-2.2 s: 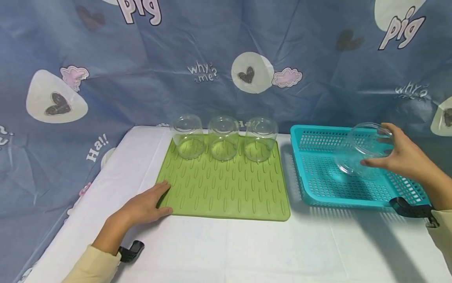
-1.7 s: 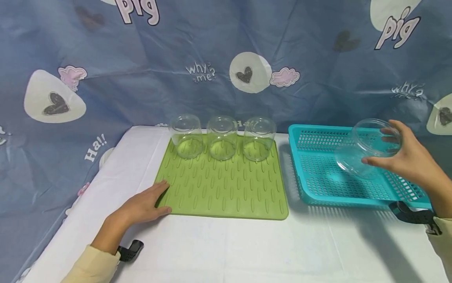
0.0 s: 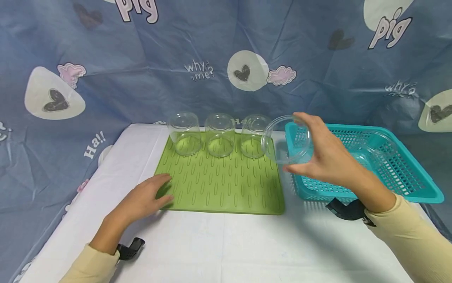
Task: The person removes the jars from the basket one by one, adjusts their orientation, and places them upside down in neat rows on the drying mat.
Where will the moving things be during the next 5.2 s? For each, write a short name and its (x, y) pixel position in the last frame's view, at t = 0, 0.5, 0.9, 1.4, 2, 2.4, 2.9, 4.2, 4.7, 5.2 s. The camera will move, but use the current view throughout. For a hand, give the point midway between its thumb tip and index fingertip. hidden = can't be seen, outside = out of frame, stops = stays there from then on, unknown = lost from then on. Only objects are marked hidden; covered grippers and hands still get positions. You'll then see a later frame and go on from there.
clear plastic jar: (286, 142) (235, 176) (216, 184) (205, 193) (204, 210) (204, 216) (198, 218) (212, 184) (224, 169) (211, 162)
left hand: (168, 185) (200, 174) (202, 179) (194, 191) (183, 209) (177, 214) (168, 210) (156, 193) (151, 200) (152, 201)
right hand: (282, 143) (224, 174) (201, 184) (198, 195) (206, 214) (207, 221) (209, 224) (220, 190) (221, 170) (202, 161)

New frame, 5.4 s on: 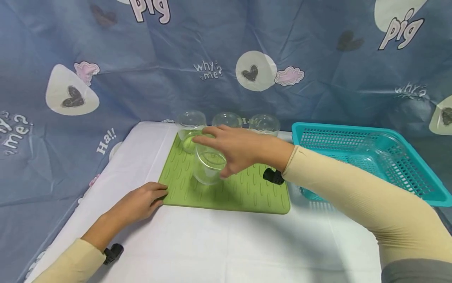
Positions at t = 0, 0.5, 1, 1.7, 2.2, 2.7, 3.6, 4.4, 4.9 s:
clear plastic jar: (210, 160) (197, 161) (186, 165) (180, 163) stops
right hand: (201, 158) (187, 154) (177, 159) (170, 157) (167, 156) (165, 156) (170, 159) (272, 149) (330, 132)

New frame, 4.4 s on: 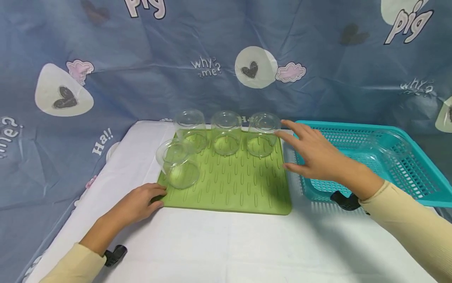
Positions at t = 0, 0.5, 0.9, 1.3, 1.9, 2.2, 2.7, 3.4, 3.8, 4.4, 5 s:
clear plastic jar: (375, 153) (375, 153) (375, 153) (377, 153) (377, 152) (376, 152) (381, 146) (381, 133) (360, 127) (326, 135) (253, 159)
right hand: (274, 149) (333, 131) (366, 129) (382, 140) (383, 142) (384, 142) (391, 132) (387, 119) (359, 114) (321, 126) (247, 157)

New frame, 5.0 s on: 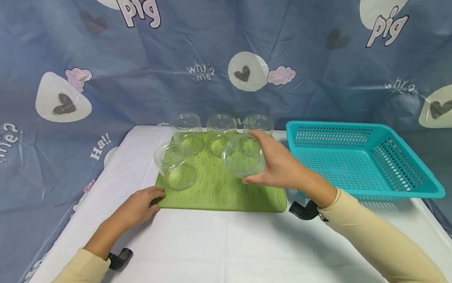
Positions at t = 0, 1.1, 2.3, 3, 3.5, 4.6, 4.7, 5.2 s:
clear plastic jar: (244, 156) (240, 166) (223, 190) (228, 212) (229, 205) (267, 170) (268, 170) (270, 159)
right hand: (241, 156) (235, 167) (217, 192) (233, 215) (238, 207) (280, 170) (281, 169) (278, 159)

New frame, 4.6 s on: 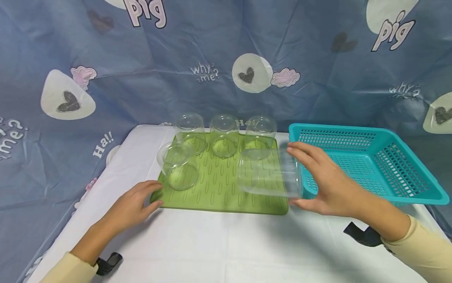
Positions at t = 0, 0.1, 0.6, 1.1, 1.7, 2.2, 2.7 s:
clear plastic jar: (270, 172) (271, 172) (273, 161) (268, 161) (262, 169) stops
right hand: (283, 173) (284, 171) (281, 161) (267, 157) (255, 162) (251, 163) (249, 161)

